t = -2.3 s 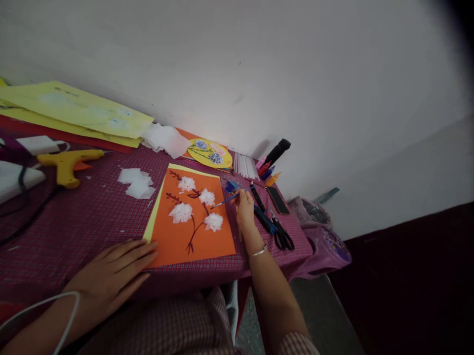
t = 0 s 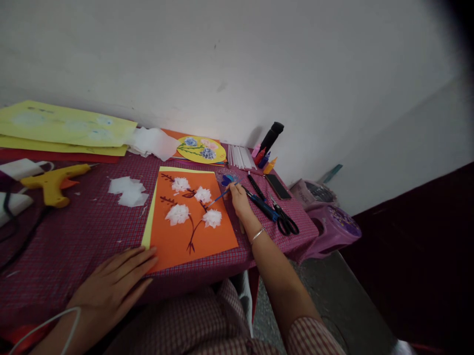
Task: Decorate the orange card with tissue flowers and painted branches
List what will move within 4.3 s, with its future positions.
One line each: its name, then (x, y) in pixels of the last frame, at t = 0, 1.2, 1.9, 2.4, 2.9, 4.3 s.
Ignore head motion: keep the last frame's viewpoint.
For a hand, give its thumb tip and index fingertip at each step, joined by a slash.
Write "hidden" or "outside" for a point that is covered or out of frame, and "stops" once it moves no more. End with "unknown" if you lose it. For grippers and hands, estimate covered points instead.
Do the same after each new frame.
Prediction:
thin blue paintbrush: (224, 193) (221, 197) (222, 196) (224, 195) (223, 193) (229, 183)
right hand: (230, 182)/(227, 189) (230, 186)/(228, 192) (228, 187)/(227, 194) (232, 185)/(230, 192) (228, 186)/(227, 191) (244, 178)/(242, 182)

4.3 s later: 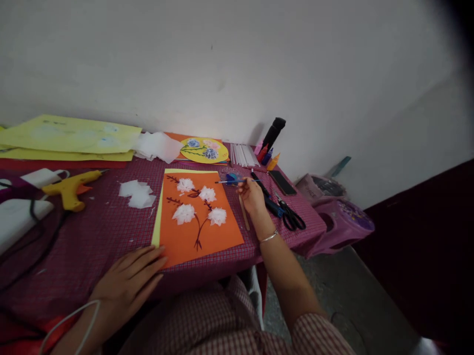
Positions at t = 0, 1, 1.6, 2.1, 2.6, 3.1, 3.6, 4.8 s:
thin blue paintbrush: (232, 181) (249, 172) (249, 173) (246, 174) (245, 176) (247, 175) (226, 188) (216, 195)
right hand: (246, 176)/(244, 181) (257, 166)/(252, 170) (257, 168)/(253, 171) (254, 171)/(250, 172) (252, 170)/(249, 172) (253, 171)/(251, 173) (233, 171)/(231, 181) (218, 176)/(219, 186)

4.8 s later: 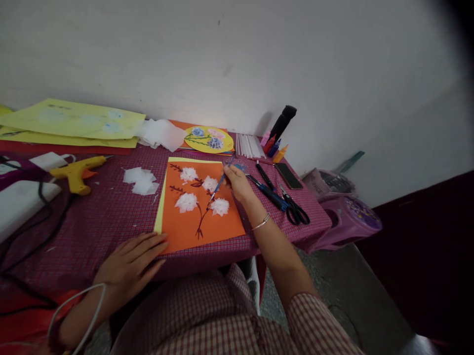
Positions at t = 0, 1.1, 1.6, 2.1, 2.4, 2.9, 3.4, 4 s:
thin blue paintbrush: (219, 184) (214, 186) (236, 205) (231, 206) (230, 206) (227, 208) (232, 205) (233, 204)
right hand: (221, 165)/(222, 176) (210, 173)/(213, 183) (242, 195)/(242, 202) (242, 195)/(237, 202) (240, 196)/(235, 203) (235, 198)/(232, 205) (243, 197)/(238, 203) (245, 195)/(240, 200)

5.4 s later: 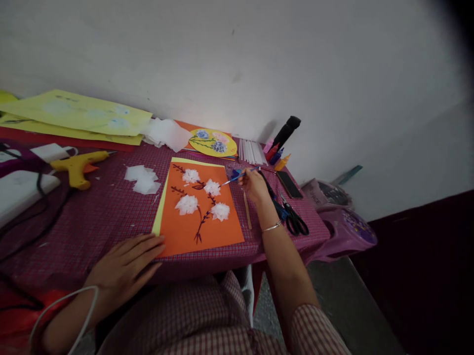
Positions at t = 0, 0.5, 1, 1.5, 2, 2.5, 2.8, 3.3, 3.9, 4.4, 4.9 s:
thin blue paintbrush: (236, 178) (211, 188) (211, 189) (212, 190) (217, 189) (212, 192) (220, 198) (229, 209) (227, 203) (225, 203) (247, 188)
right hand: (245, 166)/(244, 173) (211, 171)/(214, 181) (212, 171)/(214, 180) (211, 176)/(213, 186) (217, 174)/(217, 183) (214, 176)/(215, 186) (224, 190)/(222, 197) (228, 208)/(222, 212) (232, 199)/(228, 204) (222, 203)/(218, 209) (259, 182)/(254, 187)

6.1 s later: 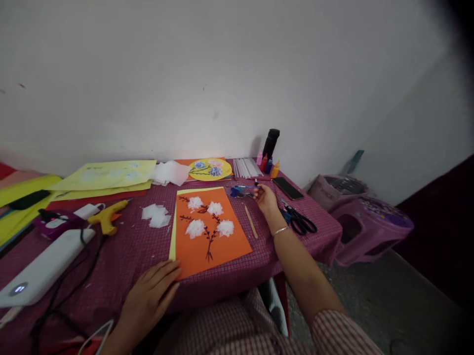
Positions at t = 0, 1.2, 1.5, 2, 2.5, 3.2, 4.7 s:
thin blue paintbrush: (248, 186) (244, 185) (250, 185) (260, 186) (251, 192) (255, 198) (252, 197)
right hand: (260, 184)/(260, 186) (257, 184)/(256, 184) (263, 183)/(263, 185) (275, 186)/(272, 186) (266, 188)/(263, 191) (267, 190)/(265, 194) (266, 193)/(263, 194)

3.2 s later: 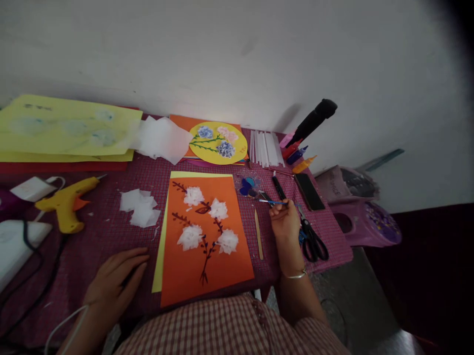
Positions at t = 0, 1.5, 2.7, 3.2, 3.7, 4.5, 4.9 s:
left hand: (143, 268)/(148, 259) (172, 271)/(170, 246) (171, 284)/(178, 259) (167, 286)/(172, 260) (172, 286)/(174, 262) (171, 279)/(170, 249) (169, 282)/(175, 260)

